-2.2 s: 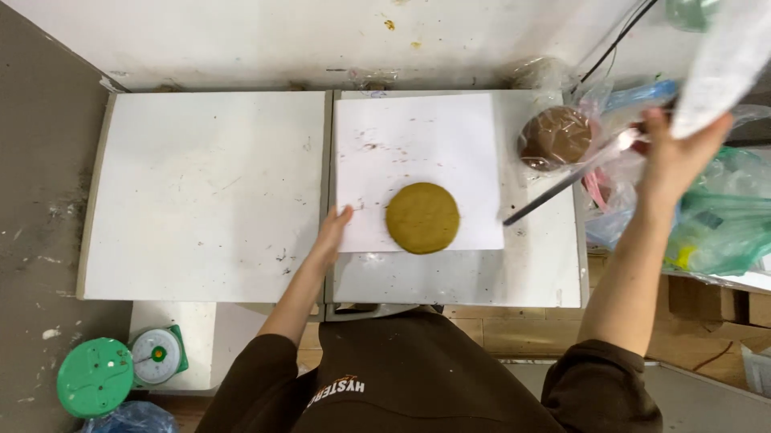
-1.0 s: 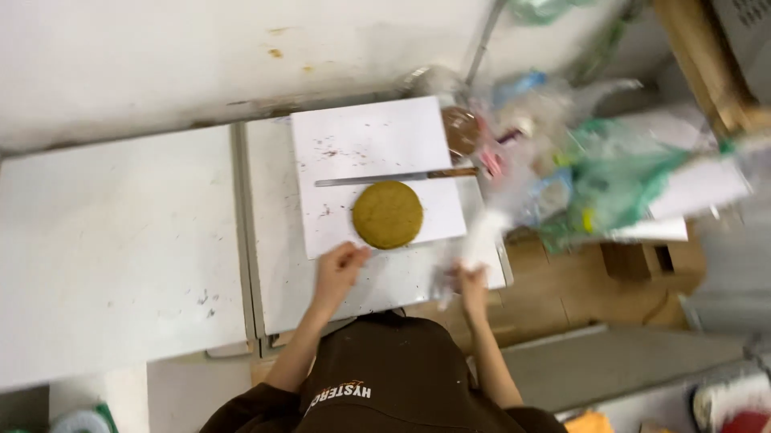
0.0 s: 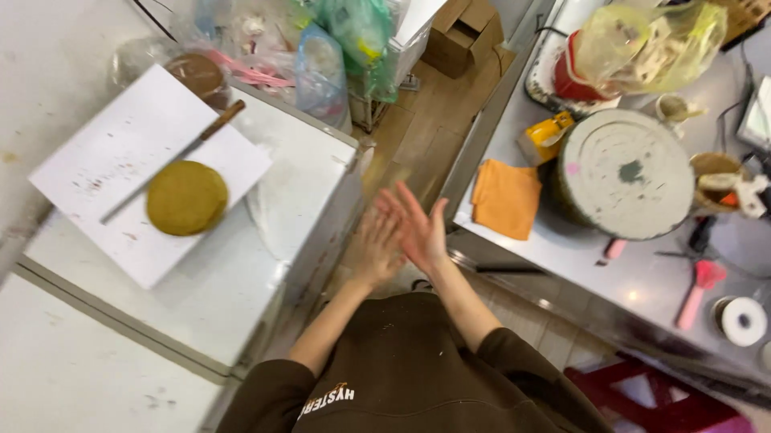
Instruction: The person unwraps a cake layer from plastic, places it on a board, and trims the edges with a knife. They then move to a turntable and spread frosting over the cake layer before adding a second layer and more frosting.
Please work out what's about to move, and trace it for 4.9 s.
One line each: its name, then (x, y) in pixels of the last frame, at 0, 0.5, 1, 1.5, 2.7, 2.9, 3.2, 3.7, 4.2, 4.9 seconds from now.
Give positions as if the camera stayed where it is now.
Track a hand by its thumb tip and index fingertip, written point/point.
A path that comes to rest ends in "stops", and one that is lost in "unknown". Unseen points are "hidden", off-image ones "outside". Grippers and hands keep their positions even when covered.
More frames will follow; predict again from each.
small white square cake board: hidden hidden outside (244, 331) (579, 193) (584, 212) (630, 194) (636, 183) (636, 188) (640, 193)
round grey cake turntable: (626, 173) (626, 173) (626, 173) (626, 173) (626, 173) (626, 173) (626, 173) (626, 173) (765, 168) (725, 175)
brown tub holding a glue gun: (720, 186) (720, 186) (720, 186) (720, 186) (720, 186) (720, 186) (720, 186) (720, 186) (711, 193) outside
left hand: (408, 257)/(403, 219) (441, 280)/(417, 275) (464, 284)/(438, 275) (614, 291)/(588, 264) (594, 219)/(577, 202) (588, 211)/(573, 198) (621, 198)/(617, 167) (649, 219)/(662, 187) (676, 224)/(686, 193) (700, 232)/(701, 202)
right hand: (447, 203)/(400, 186) (484, 219)/(493, 182) (420, 254)/(404, 260) (519, 329)/(517, 403) (713, 244)/(732, 224) (689, 254)/(705, 237) (684, 276)/(698, 259) (710, 274)/(714, 264) (738, 207)/(724, 208) outside

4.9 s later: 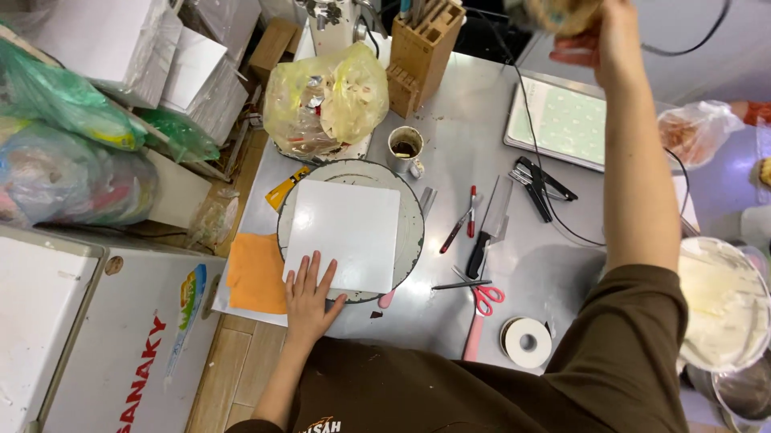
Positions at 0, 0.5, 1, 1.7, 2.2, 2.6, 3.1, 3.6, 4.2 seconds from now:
brown tub holding a glue gun: (561, 14) (480, 121) (468, 103) stops
small pink-handled spatula: (473, 333) (473, 333) (473, 333) (474, 309) (439, 278) stops
metal mixing bowl of frosting: (713, 307) (713, 307) (713, 307) (713, 307) (713, 307) (705, 305) (689, 307) (633, 275) (516, 256)
left hand: (345, 292)/(334, 261) (352, 289)/(342, 257) (349, 282)/(338, 252) (308, 330)/(312, 308) (305, 359)/(315, 339) (350, 355)/(361, 339) (496, 330)/(513, 312) (486, 294)/(487, 263) (365, 360)/(371, 331)
right hand: (601, 1)/(569, 18) (499, 130)/(495, 127) (448, 215)/(445, 213) (459, 335)/(470, 312) (459, 287)/(470, 266) (676, 346)/(743, 362) (644, 349)/(671, 355) (591, 320)/(609, 318) (465, 341)/(504, 340)

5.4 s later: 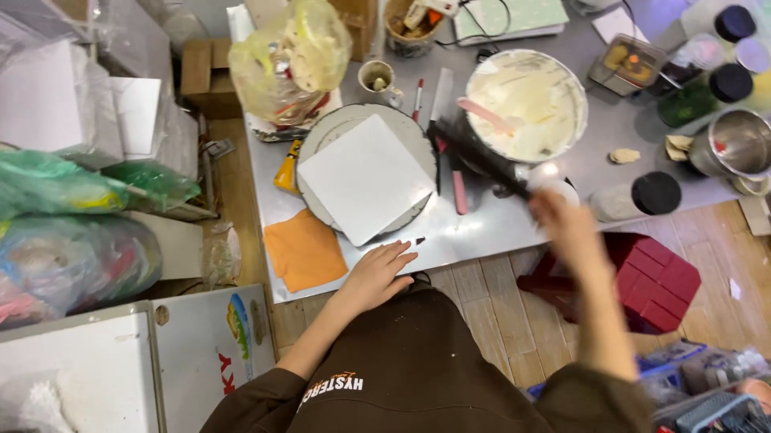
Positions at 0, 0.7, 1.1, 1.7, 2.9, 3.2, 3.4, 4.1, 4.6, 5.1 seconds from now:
long pink-handled palette knife: (512, 183) (628, 83) (573, 86) (549, 93) (403, 209) (405, 203) (409, 194) (559, 124) (558, 109) (430, 195)
left hand: (410, 283)/(413, 256) (448, 279)/(447, 254) (465, 283)/(458, 259) (472, 285)/(467, 261) (358, 226)/(323, 209) (359, 226)/(322, 209) (360, 225)/(325, 208) (360, 226)/(326, 207) (364, 222)/(331, 202) (357, 224)/(322, 206)
right hand: (535, 206)/(536, 197) (621, 86)/(628, 91) (587, 89)/(584, 100) (577, 103)/(568, 113) (433, 221)/(422, 210) (435, 216)/(424, 205) (437, 211)/(428, 199) (594, 146)/(582, 133) (570, 110)/(558, 107) (472, 211)/(449, 198)

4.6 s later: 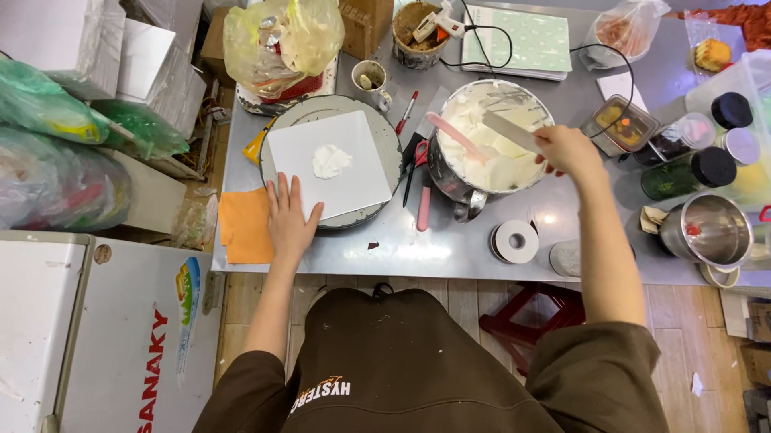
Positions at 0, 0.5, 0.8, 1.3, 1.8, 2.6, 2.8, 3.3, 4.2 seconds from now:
long pink-handled palette knife: (530, 141) (386, 192) (364, 187) (364, 194) (373, 186) (522, 258) (528, 249) (501, 282) (169, 335)
left hand: (320, 205)/(293, 177) (314, 205)/(283, 179) (313, 207)/(283, 180) (314, 208)/(283, 182) (316, 209)/(285, 183) (315, 207)/(286, 180) (319, 204)/(293, 178) (319, 208)/(292, 180) (70, 392)/(39, 377)
right hand: (540, 144)/(532, 139) (423, 218)/(403, 199) (394, 208)/(378, 192) (390, 212)/(378, 196) (400, 208)/(387, 193) (523, 296)/(528, 275) (525, 294)/(532, 272) (502, 310)/(499, 297) (201, 364)/(201, 343)

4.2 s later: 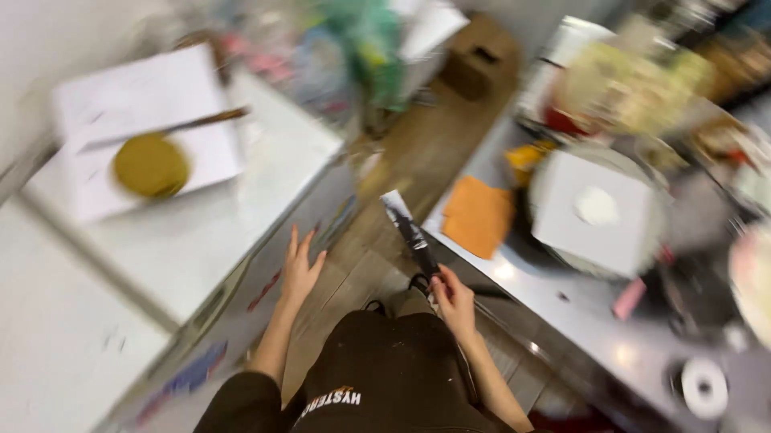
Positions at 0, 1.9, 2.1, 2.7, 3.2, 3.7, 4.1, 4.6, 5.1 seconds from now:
green cake layer with browned top: (151, 165) (211, 165) (392, 194) (543, 192) (494, 166) (536, 148) (580, 168) (583, 177) (585, 170)
green cake layer with cut face: hidden hidden (408, 205) (571, 229) (618, 225) (661, 240) (647, 241) (641, 246) (644, 230)
long pink-handled palette knife: (418, 247) (348, 201) (449, 210) (611, 231) (663, 237) (716, 252) (705, 250) (702, 249) (706, 230)
left hand: (324, 253)/(310, 232) (209, 173)/(198, 152) (384, 209)/(384, 181) (543, 188)/(543, 177) (492, 149)/(498, 143) (543, 145)/(535, 139) (585, 188)/(599, 158) (604, 201)/(618, 170) (605, 182)/(616, 171)
right hand: (435, 281)/(437, 265) (334, 226)/(331, 216) (435, 216)/(432, 196) (599, 235)/(582, 221) (657, 240)/(638, 223) (691, 257)/(677, 237) (677, 259)/(666, 241) (675, 262)/(661, 244) (682, 244)/(661, 224)

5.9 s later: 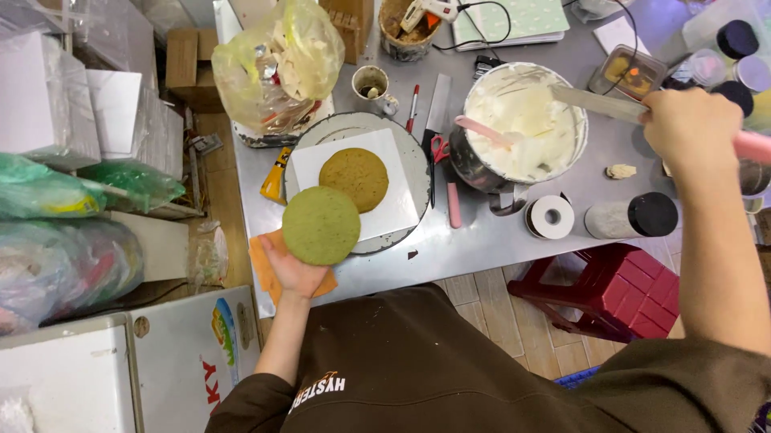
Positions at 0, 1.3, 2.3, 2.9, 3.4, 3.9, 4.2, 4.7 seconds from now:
green cake layer with cut face: (320, 225) (314, 210) (286, 205) (293, 201) (294, 199) (288, 201) (282, 203) (289, 202)
long pink-handled palette knife: (644, 114) (562, 138) (397, 196) (427, 179) (426, 184) (461, 198) (638, 143) (596, 141)
left hand: (261, 235)/(308, 210) (254, 228)/(299, 199) (231, 241)/(271, 204) (236, 234)/(281, 196) (235, 231)/(281, 192) (233, 236)/(276, 196) (233, 240)/(269, 199) (238, 239)/(273, 198)
right hand: (647, 121)/(650, 117) (546, 131)/(557, 143) (417, 222)/(401, 202) (444, 208)/(432, 189) (447, 209)/(430, 194) (478, 223)/(464, 204) (635, 139)/(639, 145) (592, 133)/(600, 143)

